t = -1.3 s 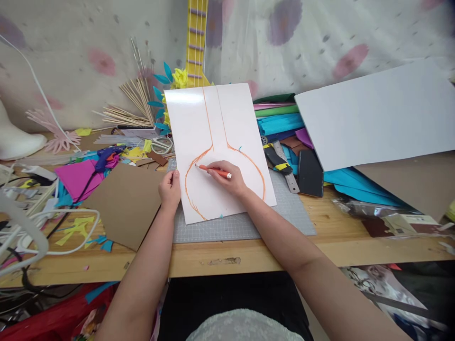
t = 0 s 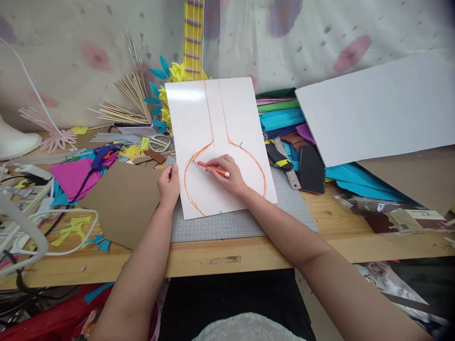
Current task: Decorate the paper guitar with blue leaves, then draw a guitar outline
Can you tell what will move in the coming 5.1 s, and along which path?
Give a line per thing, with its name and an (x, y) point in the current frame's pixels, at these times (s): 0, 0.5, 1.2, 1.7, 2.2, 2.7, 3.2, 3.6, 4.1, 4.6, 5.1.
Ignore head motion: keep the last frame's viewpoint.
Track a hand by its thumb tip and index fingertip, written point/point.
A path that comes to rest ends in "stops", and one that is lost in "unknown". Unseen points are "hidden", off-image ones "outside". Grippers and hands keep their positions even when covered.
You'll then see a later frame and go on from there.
orange marker pen: (213, 169) (210, 171) (208, 174) (207, 177) (206, 180) (207, 182) (207, 185) (207, 183) (208, 187) (210, 194) (209, 194)
right hand: (207, 169)/(205, 167) (206, 171)/(204, 170) (203, 176)/(200, 173) (202, 179)/(200, 177) (203, 181)/(202, 180) (203, 183)/(204, 183) (203, 185)/(205, 186) (204, 185)/(205, 185) (204, 187)/(206, 189) (204, 192)/(208, 195) (206, 196)/(206, 195)

